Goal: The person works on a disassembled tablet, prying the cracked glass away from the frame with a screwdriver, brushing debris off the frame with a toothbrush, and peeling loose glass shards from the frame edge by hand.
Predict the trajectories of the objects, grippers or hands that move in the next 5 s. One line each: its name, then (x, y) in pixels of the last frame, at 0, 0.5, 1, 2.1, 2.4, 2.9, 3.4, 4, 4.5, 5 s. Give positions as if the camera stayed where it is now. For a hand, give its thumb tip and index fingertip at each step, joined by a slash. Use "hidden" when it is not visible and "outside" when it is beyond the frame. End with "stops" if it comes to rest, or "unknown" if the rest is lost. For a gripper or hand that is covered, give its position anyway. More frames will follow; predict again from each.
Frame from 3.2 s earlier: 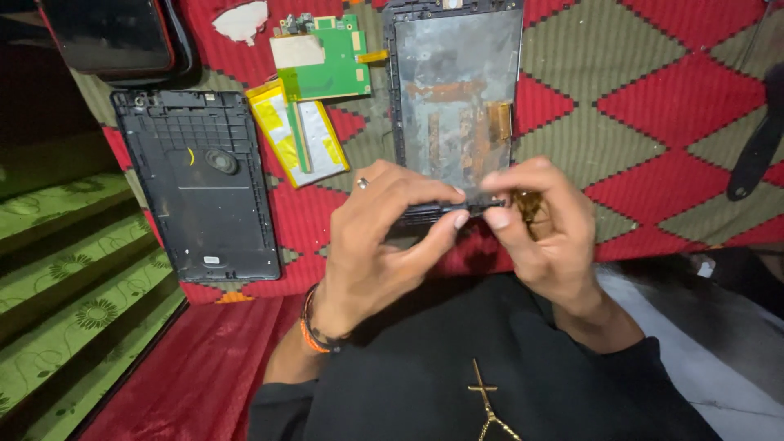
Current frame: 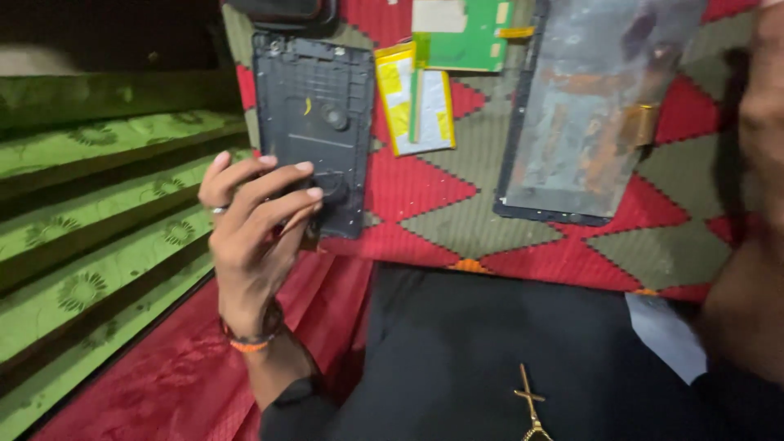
black LCD panel with metal back: (590, 108) (590, 108) (590, 108) (590, 120) (558, 131) (539, 157) (614, 172) (612, 157) (596, 156) (587, 176)
small black plastic speaker piece with wire: (321, 191) hidden hidden (306, 201) stops
left hand: (324, 205)/(319, 196) (320, 231)/(326, 207) (403, 205)/(404, 201) (598, 234)/(620, 131) (557, 191)/(583, 132) (484, 232)/(490, 198) (497, 206)/(587, 169) (497, 193)/(563, 164) (483, 191)/(550, 172) (493, 213)/(559, 170)

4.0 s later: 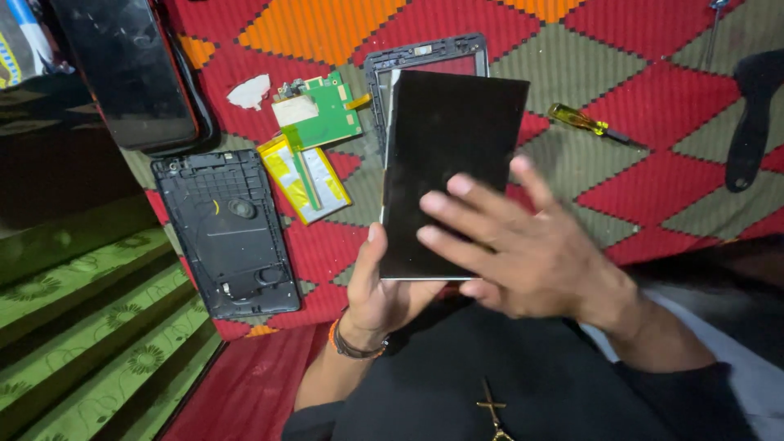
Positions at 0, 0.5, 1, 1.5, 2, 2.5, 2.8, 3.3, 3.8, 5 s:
yellow-handled screwdriver: (594, 126) (594, 126) (594, 126) (594, 126) (594, 126) (594, 126) (594, 126) (563, 114) (560, 95) (558, 97)
black LCD panel with metal back: (451, 174) (435, 178) (438, 194) (642, 165) (750, 161) (669, 147) (674, 146) (691, 134) stops
left hand: (380, 229)/(427, 188) (370, 231)/(418, 199) (380, 247)/(426, 194) (504, 261)/(514, 202) (509, 245)/(526, 213) (486, 239)/(499, 210) (436, 219)/(445, 197) (335, 201)/(327, 176) (299, 162)/(262, 115) (311, 226)/(252, 125)
right hand: (465, 267)/(437, 219) (456, 287)/(425, 214) (551, 187)/(566, 101) (708, 175)/(712, 155) outside (718, 150)/(738, 123) (720, 145)/(739, 119) (574, 129)/(579, 91) (570, 103)/(573, 72) (565, 103)/(565, 73)

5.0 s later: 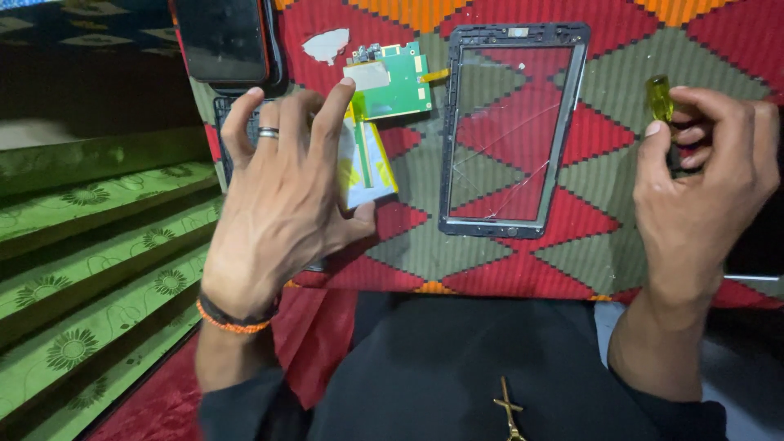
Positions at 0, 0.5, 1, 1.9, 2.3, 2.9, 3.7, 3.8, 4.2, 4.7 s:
yellow and silver battery: (363, 159) (299, 100) (323, 21) (327, 2) outside stops
purple and white toothbrush: hidden hidden hidden hidden hidden hidden hidden hidden (575, 120) (549, 144)
left hand: (367, 194)/(339, 76) (306, 152)/outside (312, 84)/outside unknown

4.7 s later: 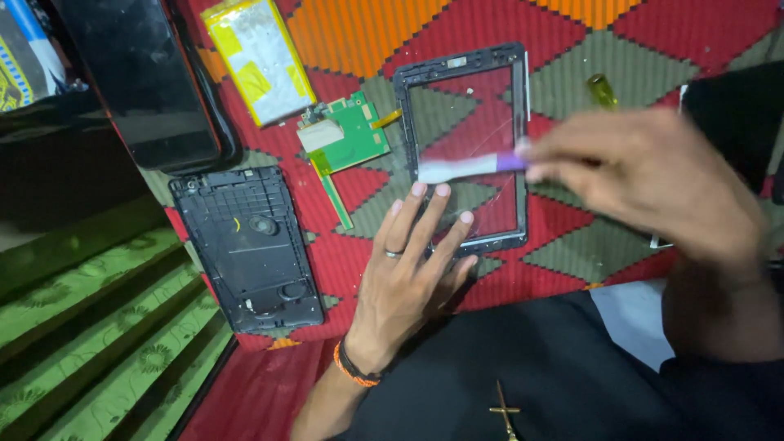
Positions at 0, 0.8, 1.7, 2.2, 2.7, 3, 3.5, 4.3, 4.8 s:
purple and white toothbrush: (514, 162) (519, 208) (563, 231) (547, 240) (562, 245) (553, 246) (562, 253) (557, 252) (522, 252)
left hand: (471, 253)/(467, 212) (451, 260)/(436, 240) (451, 260)/(437, 234) (451, 262)/(436, 243) (448, 261)/(434, 238) (447, 261)/(432, 235) (446, 261)/(436, 248) (443, 269)/(436, 249) (443, 267)/(435, 248)
right hand: (567, 139)/(550, 139) (564, 206)/(549, 190) (606, 237)/(592, 219) (586, 250)/(575, 236) (589, 254)/(580, 245) (589, 256)/(568, 243) (631, 285)/(576, 253) (599, 278)/(572, 254) (565, 269)/(536, 249)

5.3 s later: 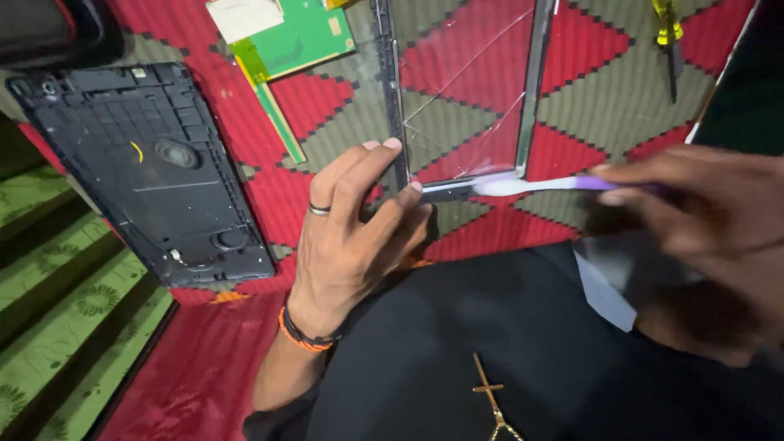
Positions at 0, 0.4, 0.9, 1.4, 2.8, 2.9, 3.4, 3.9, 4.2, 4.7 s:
purple and white toothbrush: (586, 184) (611, 184) (630, 146) (646, 107) (540, 152) (540, 146) (546, 136) stops
thin white strip: outside outside outside outside outside outside outside outside outside (654, 104)
left hand: (424, 208)/(414, 185) (423, 210)/(412, 189) (425, 208)/(412, 190) (428, 210)/(414, 192) (430, 208)/(416, 189) (430, 208)/(417, 189) (431, 199)/(421, 181) (432, 199)/(420, 182) (434, 200)/(424, 179) (446, 216)/(442, 188)
right hand: (616, 212)/(595, 189) (636, 210)/(620, 184) (654, 276)/(644, 174) (669, 138)/(670, 118) (569, 177)/(571, 135) (577, 139)/(587, 87) outside outside (644, 33)/outside (565, 192)/(560, 181)

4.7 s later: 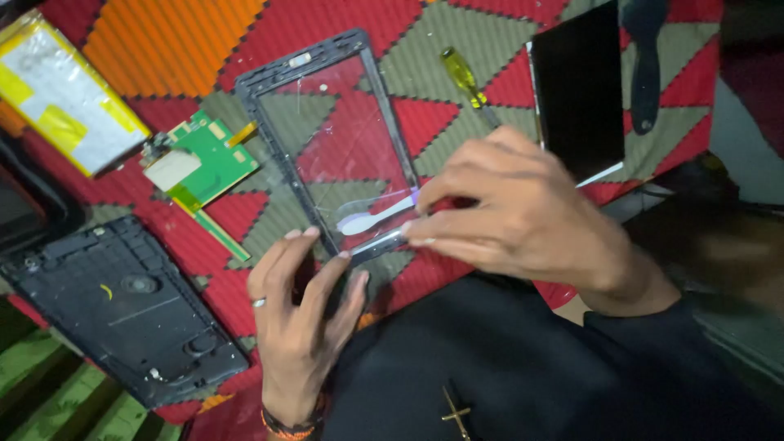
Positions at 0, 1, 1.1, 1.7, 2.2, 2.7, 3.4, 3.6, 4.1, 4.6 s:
thin white strip: (413, 172) (416, 266) (412, 265) hidden hidden (510, 309) hidden hidden hidden hidden
left hand: (363, 277)/(345, 257) (394, 283)/(391, 276) (389, 278)/(382, 274) (387, 277)/(378, 274) (390, 275)/(387, 275) (353, 279)/(352, 280) (335, 269)/(335, 272) (332, 261)/(333, 260) (327, 253)/(331, 250) (321, 254)/(325, 251)
right hand: (424, 235)/(414, 229) (417, 280)/(398, 274) (416, 277)/(401, 270) (414, 265)/(425, 266) (418, 275)/(436, 273) (530, 308)/(524, 295) (567, 233)/(567, 245) (566, 234)/(575, 238) (564, 228)/(565, 227) (551, 223)/(556, 225)

